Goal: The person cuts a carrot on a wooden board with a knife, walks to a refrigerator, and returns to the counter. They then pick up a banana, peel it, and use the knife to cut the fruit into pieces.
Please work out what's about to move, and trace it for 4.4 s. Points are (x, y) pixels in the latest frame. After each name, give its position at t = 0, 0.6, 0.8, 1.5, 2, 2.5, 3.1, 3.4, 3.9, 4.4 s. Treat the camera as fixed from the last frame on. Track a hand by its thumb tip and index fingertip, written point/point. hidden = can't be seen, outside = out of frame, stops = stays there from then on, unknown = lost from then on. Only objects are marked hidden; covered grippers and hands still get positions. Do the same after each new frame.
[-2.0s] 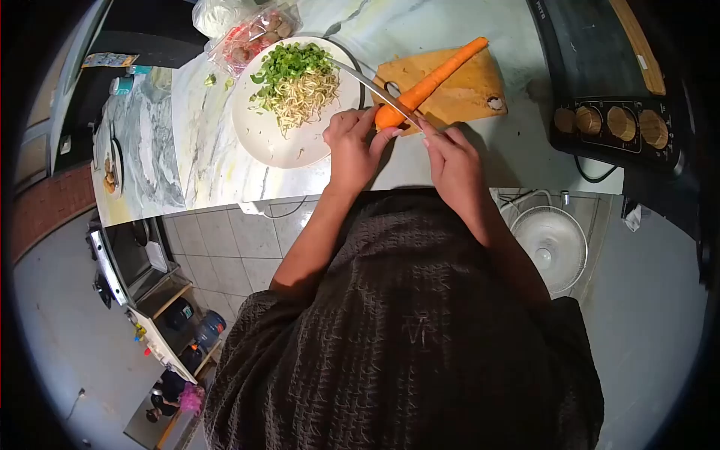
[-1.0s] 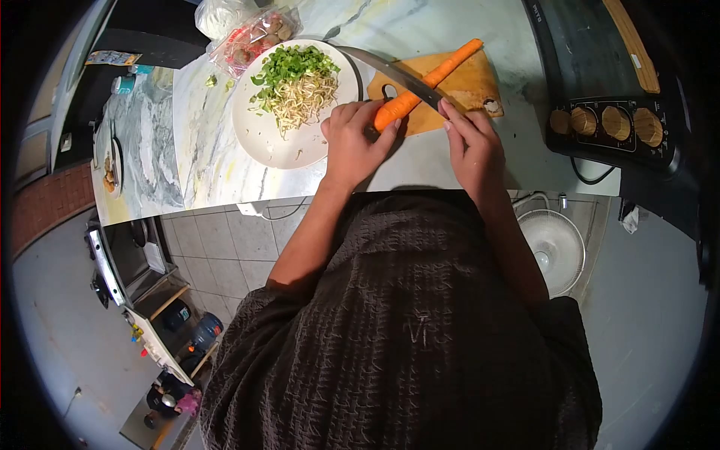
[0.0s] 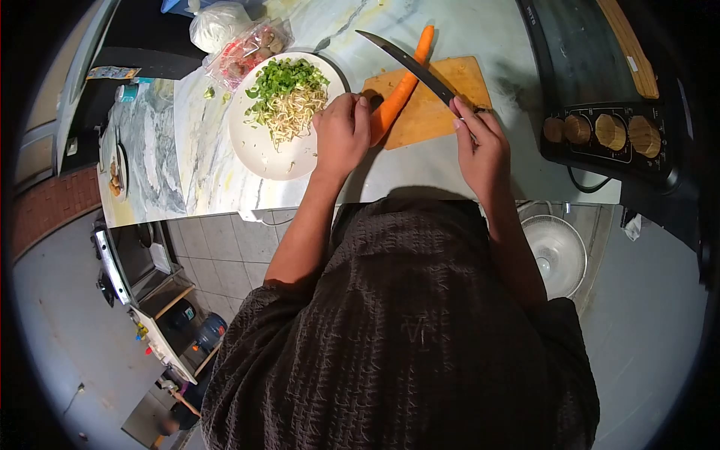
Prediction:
orange carrot: (405, 88) (408, 74) (407, 76) (398, 88) (405, 92) (415, 98) (413, 93) stops
kitchen knife: (425, 75) (458, 73) (455, 76) (421, 88) (417, 89) (414, 99) (409, 96) (410, 96) (408, 93) (389, 93)
left hand: (365, 103)/(362, 106) (407, 119)/(408, 109) (398, 117)/(399, 112) (379, 128)/(359, 117) (379, 135)/(363, 112) (373, 129)/(365, 108) (369, 121)/(361, 103) stops
right hand: (458, 123)/(455, 102) (480, 123)/(481, 103) (477, 125)/(479, 105) (448, 129)/(449, 119) (444, 128)/(446, 121) (438, 132)/(440, 126) (434, 130)/(435, 124) (435, 128)/(435, 123) (426, 128)/(423, 130) (419, 137)/(414, 117)

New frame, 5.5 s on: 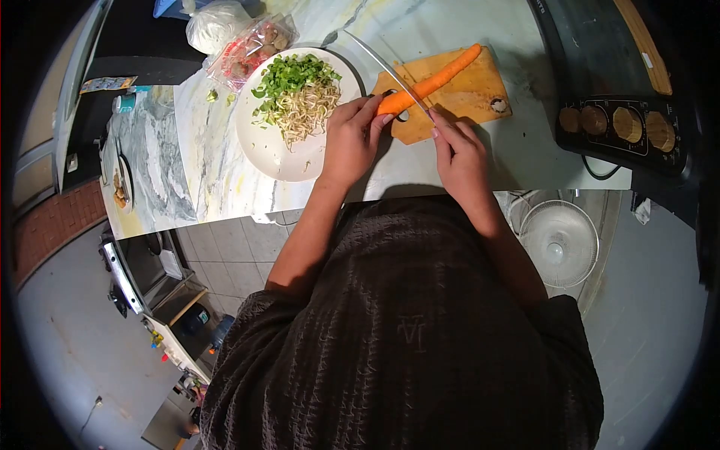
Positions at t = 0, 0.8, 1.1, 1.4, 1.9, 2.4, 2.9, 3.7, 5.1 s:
orange carrot: hidden hidden (429, 84) (429, 83) (428, 86) (447, 81) (449, 80) (452, 79) (432, 92)
kitchen knife: (406, 87) (399, 87) (399, 91) (399, 87) (432, 71) (475, 73) (478, 70) (484, 69) (474, 81)
right hand: (437, 132)/(432, 113) (436, 126)/(432, 105) (438, 124)/(433, 103) (434, 127)/(429, 106) (458, 115)/(456, 95) (496, 121)/(496, 103) (500, 116)/(499, 98) (508, 113)/(506, 96) (493, 119)/(486, 124)

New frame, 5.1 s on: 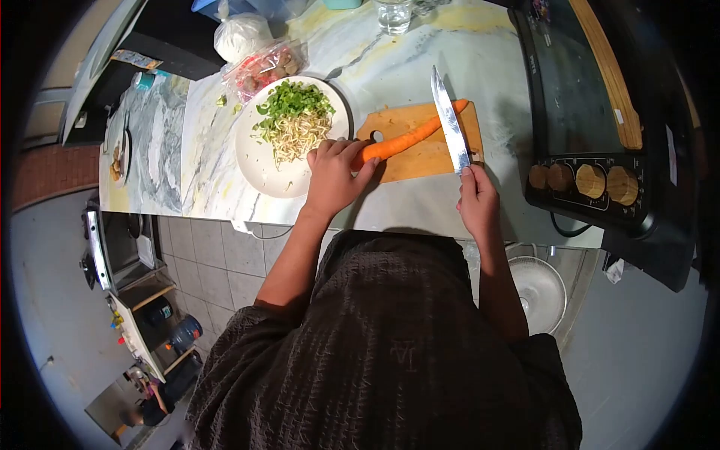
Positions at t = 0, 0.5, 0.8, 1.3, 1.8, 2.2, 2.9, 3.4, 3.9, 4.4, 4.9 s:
kitchen knife: (453, 133) (422, 133) (401, 137) (396, 137) (396, 138) (395, 139) (372, 136) (371, 137) (371, 137) (386, 125) (412, 123)
right hand: (465, 170)/(458, 174) (438, 169)/(437, 169) (419, 170)/(420, 169) (411, 173)/(410, 175) (406, 174)/(402, 182) (402, 173)/(396, 182) (396, 184)/(397, 160) (394, 184)/(396, 160) (398, 182)/(396, 157) (409, 171)/(408, 148) (428, 169)/(429, 158)

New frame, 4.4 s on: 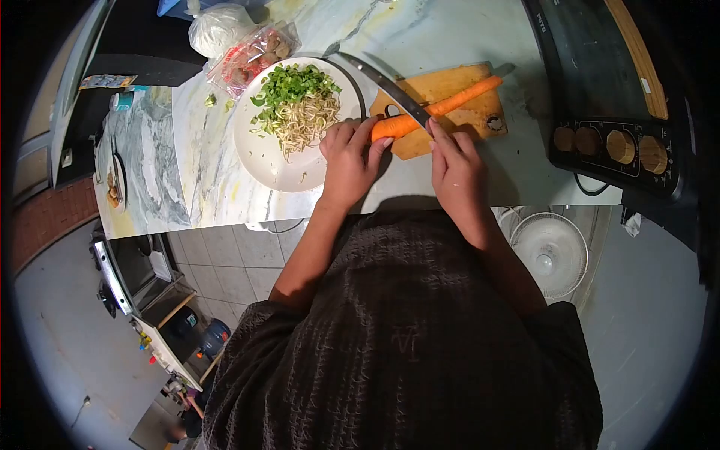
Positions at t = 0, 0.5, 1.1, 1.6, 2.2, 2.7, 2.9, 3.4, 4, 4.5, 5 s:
kitchen knife: (404, 99) (430, 93) (396, 115) (396, 119) (391, 113) (395, 118) (392, 114) (378, 125) (382, 129) (381, 128) (374, 126)
left hand: (389, 142)/(376, 120) (390, 144)/(376, 120) (386, 149)/(372, 121) (384, 150)/(372, 124) (385, 147)/(371, 124) (384, 150)/(372, 126) (386, 148)/(372, 124) (388, 150)/(371, 128) (392, 153)/(373, 133) stops
right hand: (435, 146)/(432, 121) (455, 142)/(453, 129) (421, 148)/(421, 147) (419, 152)/(419, 154) (411, 143)/(412, 146) (414, 151)/(416, 154) (414, 147)/(415, 145) (407, 164)/(403, 142) (408, 172)/(408, 150) (407, 171)/(405, 146) (408, 165)/(406, 141)

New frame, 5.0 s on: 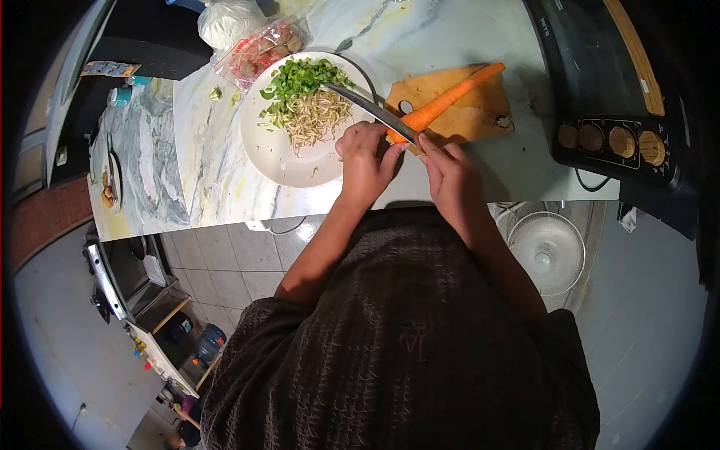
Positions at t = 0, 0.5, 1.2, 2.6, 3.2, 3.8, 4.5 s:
orange carrot: (444, 101) (445, 101) (447, 101) (446, 99) (453, 93) (462, 86) (465, 88)
kitchen knife: (391, 120) (388, 123) (398, 105) (450, 80) (470, 75) (525, 102) (514, 98)
left hand: (405, 148)/(391, 129) (405, 148)/(391, 130) (406, 148)/(390, 128) (396, 124)/(395, 120) (417, 110)/(412, 108) (479, 114)/(479, 105) (469, 114)/(470, 100)
right hand: (424, 159)/(423, 136) (428, 155)/(423, 134) (432, 140)/(430, 122) (481, 123)/(477, 104) (496, 121)/(494, 102) (538, 151)/(539, 133) (529, 144)/(530, 127)

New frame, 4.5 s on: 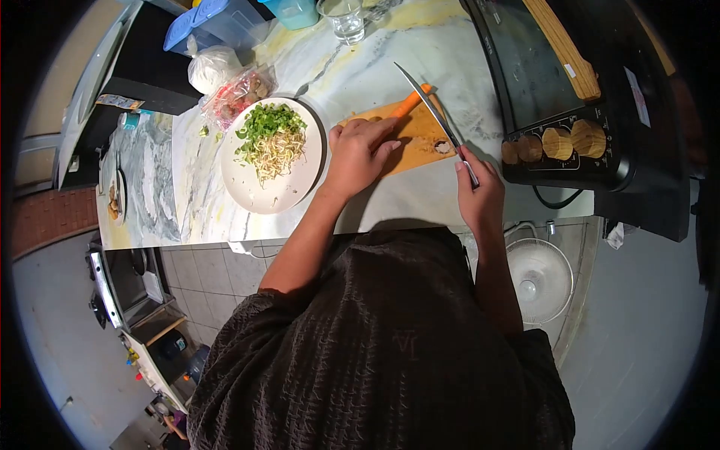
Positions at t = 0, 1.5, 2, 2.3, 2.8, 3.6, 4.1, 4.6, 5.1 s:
kitchen knife: (442, 121) (391, 128) (393, 131) (392, 130) (392, 123) (428, 125) (426, 126) (436, 129) (445, 132)
left hand: (394, 142)/(394, 129) (346, 162)/(340, 142) (347, 158)/(343, 140) (347, 158)/(343, 140) (347, 158)/(342, 140) (372, 140)/(381, 121) (378, 140)/(377, 127) (380, 129)/(374, 125) (379, 131)/(371, 126)
right hand: (461, 164)/(462, 148) (413, 153)/(414, 150) (414, 152)/(416, 152) (412, 152)/(415, 153) (410, 151)/(411, 148) (444, 158)/(445, 160) (444, 160)/(446, 158) (450, 164)/(453, 163) (456, 170)/(458, 169)

